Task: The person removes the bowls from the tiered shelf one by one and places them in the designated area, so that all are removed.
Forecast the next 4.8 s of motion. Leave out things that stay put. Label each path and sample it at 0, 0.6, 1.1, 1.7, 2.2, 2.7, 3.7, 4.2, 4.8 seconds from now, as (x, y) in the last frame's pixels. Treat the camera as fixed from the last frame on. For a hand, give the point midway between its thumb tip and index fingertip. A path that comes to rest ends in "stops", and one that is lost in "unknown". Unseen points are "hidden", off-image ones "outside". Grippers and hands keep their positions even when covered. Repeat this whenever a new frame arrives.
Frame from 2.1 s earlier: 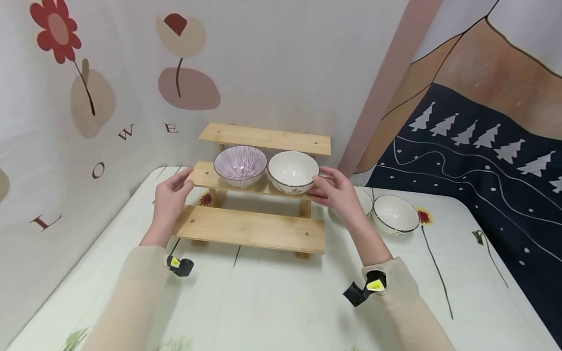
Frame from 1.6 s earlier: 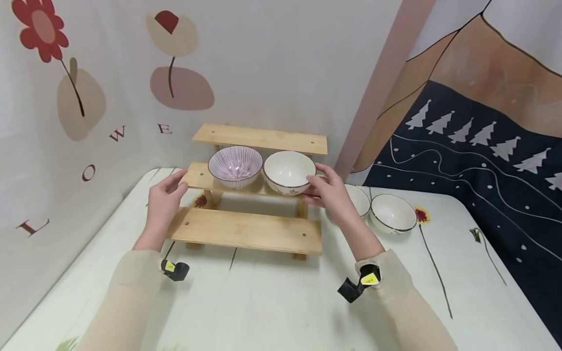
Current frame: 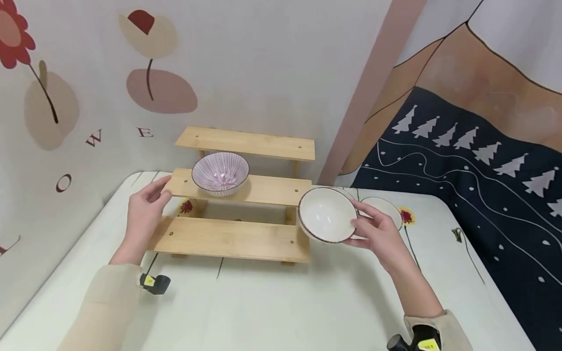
cream bowl with dark rim: (328, 215) (340, 239) (338, 244) (338, 249) (340, 249) (341, 255) stops
right hand: (345, 210) (356, 231) (355, 237) (354, 243) (354, 242) (369, 220) (328, 192) (299, 189) (266, 186)

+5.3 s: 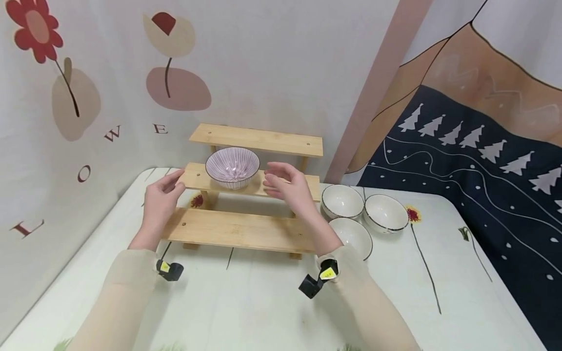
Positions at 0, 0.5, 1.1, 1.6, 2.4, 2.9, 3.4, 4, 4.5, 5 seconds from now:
purple striped bowl: (233, 168) (233, 168) (233, 168) (236, 168) (256, 167) (273, 171) (297, 175) (345, 191) (380, 213) (396, 230)
right hand: (259, 170) (249, 163) (246, 164) (250, 166) (270, 166) (287, 171) (312, 175) (361, 191) (395, 212) (412, 231)

